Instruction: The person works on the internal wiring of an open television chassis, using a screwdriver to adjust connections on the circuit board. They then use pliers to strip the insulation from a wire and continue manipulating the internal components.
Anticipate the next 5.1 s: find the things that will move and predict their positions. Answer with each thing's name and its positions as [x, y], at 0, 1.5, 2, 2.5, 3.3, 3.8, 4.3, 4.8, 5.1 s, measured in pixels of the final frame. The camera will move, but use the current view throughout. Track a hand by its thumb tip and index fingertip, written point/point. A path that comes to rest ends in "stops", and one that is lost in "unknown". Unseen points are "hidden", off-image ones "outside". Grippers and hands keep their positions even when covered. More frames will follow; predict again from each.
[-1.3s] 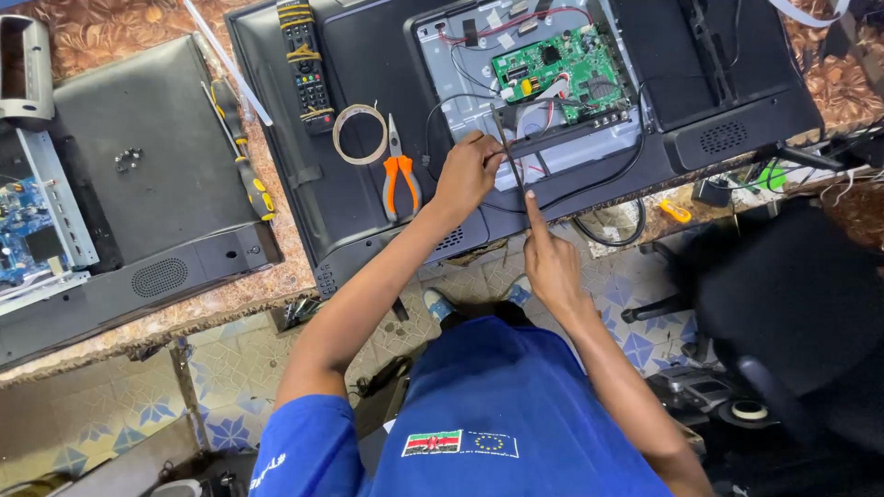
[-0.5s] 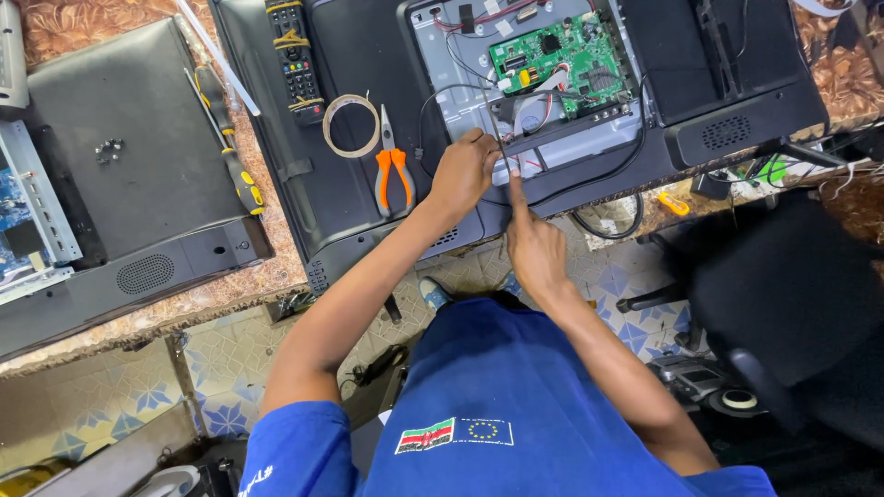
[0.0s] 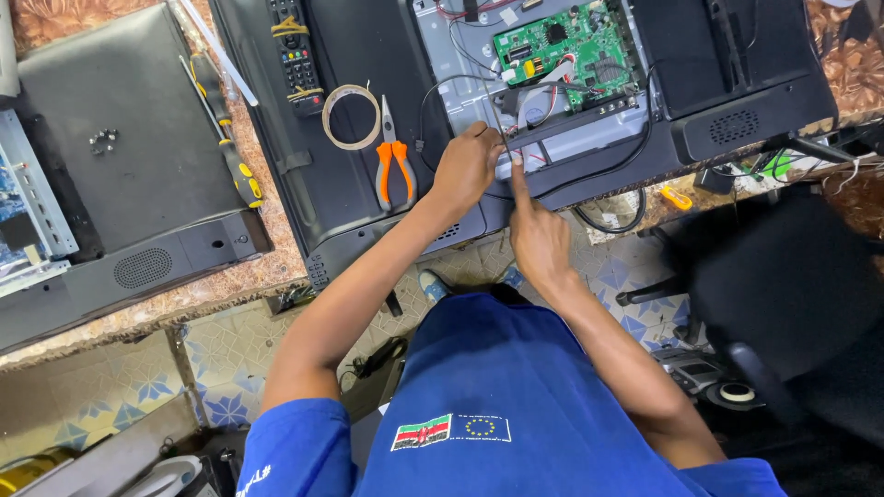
long thin metal file: [503, 138] [502, 126] [502, 125] [502, 127] [509, 141] [498, 113] [503, 118] [507, 129] [509, 135]
right hand: [526, 211]/[518, 163] [527, 196]/[519, 150] [527, 194]/[518, 146] [527, 199]/[519, 152] [533, 218]/[524, 168] [520, 192]/[512, 139] [518, 196]/[514, 144] [530, 205]/[524, 153] [527, 215]/[522, 161]

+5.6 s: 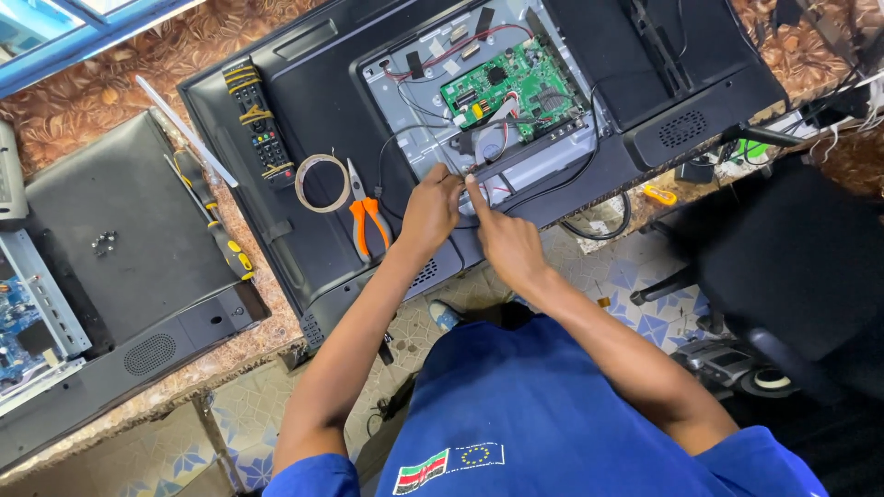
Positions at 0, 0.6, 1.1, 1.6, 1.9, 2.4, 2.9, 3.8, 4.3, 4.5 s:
long thin metal file: [454, 162] [452, 159] [454, 159] [466, 175] [457, 156] [461, 160] [458, 162] [478, 179] stops
right hand: [488, 226]/[470, 180] [486, 227]/[470, 179] [481, 223]/[465, 176] [501, 243]/[484, 197] [484, 221]/[469, 177] [487, 226]/[472, 181] [487, 224]/[472, 182] [510, 242]/[496, 201] stops

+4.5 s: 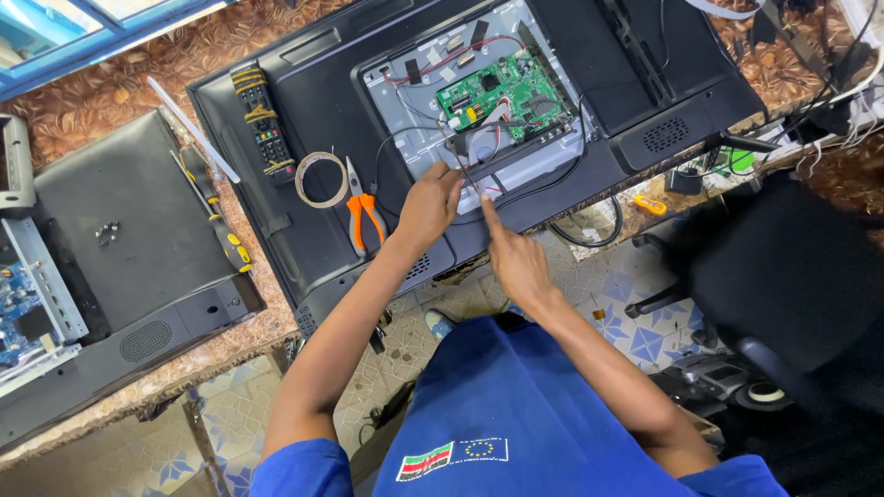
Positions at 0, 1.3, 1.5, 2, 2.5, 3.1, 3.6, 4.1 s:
long thin metal file: [467, 174] [481, 196] [458, 167] [473, 185] stops
right hand: [498, 240]/[484, 198] [518, 266]/[501, 223] [492, 224]/[475, 181] [507, 248]/[490, 208] [512, 259]/[496, 218] [508, 249]/[489, 207] [513, 255]/[492, 214] [515, 254]/[493, 212]

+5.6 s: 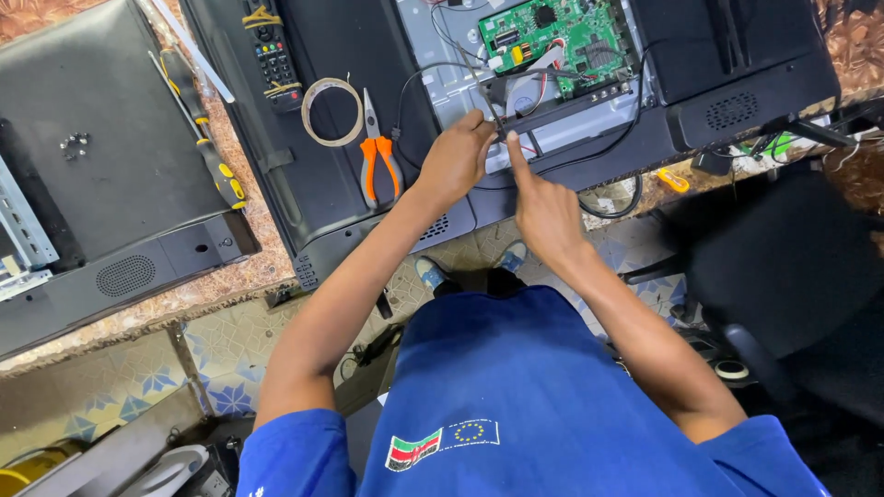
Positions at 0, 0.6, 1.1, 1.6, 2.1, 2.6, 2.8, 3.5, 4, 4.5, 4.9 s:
long thin metal file: [496, 117] [492, 111] [494, 115] [519, 154] [515, 153] [504, 135] [510, 148] [495, 114] [497, 117] [501, 130] [511, 150]
right hand: [527, 191]/[510, 136] [522, 183]/[508, 127] [524, 181]/[508, 129] [562, 230]/[541, 181] [554, 232]/[537, 182] [534, 210]/[519, 156] [547, 224]/[530, 170] [524, 191]/[512, 134] [521, 185]/[511, 133] [525, 203]/[516, 150] [544, 226]/[531, 176]

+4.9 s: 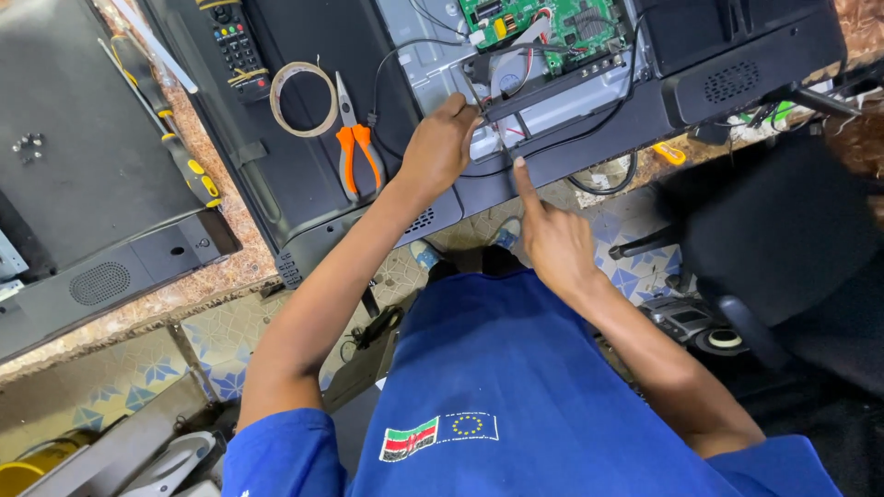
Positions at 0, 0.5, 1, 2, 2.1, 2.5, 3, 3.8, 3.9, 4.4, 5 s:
long thin metal file: [497, 135] [490, 127] [483, 113] [481, 104] [478, 106] outside outside outside [487, 37] [486, 142] [483, 148]
left hand: [478, 118]/[477, 115] [479, 117]/[475, 116] [478, 120]/[475, 115] [477, 122]/[474, 118] [477, 123]/[474, 120] [476, 126]/[473, 123] [478, 129]/[475, 123] [474, 132]/[474, 121] [475, 133]/[474, 126] [473, 131]/[471, 126] [473, 131]/[468, 132]
right hand: [535, 214]/[520, 163] [528, 209]/[514, 156] [514, 188]/[499, 132] [505, 171]/[499, 123] [504, 173]/[497, 128] [530, 117]/[544, 48] outside [522, 38]/outside [529, 168]/[522, 102] [511, 230]/[501, 184] [507, 238]/[495, 188]

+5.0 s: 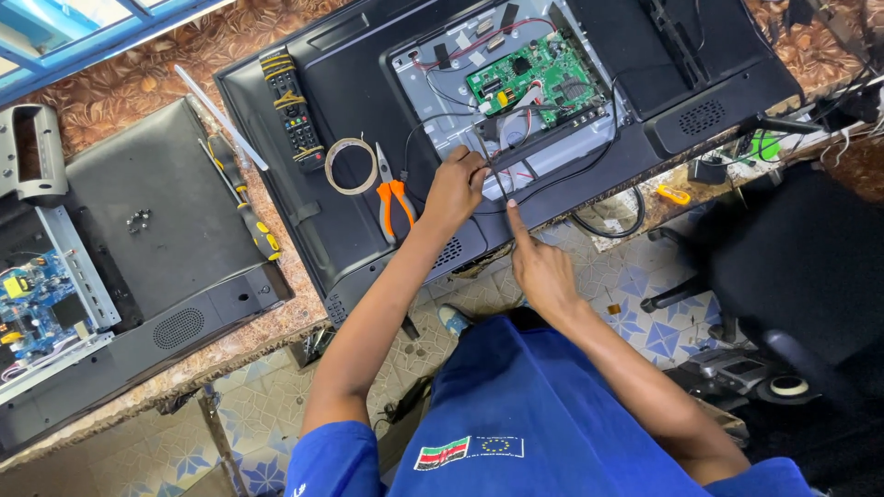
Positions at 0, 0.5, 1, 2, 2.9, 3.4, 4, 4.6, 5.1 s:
long thin metal file: [496, 175] [497, 172] [497, 175] [483, 177] [491, 168] [479, 151] stops
right hand: [525, 250]/[510, 206] [529, 242]/[512, 198] [531, 247]/[515, 205] [506, 241]/[492, 199] [526, 235]/[506, 193] [509, 213]/[491, 168] stops

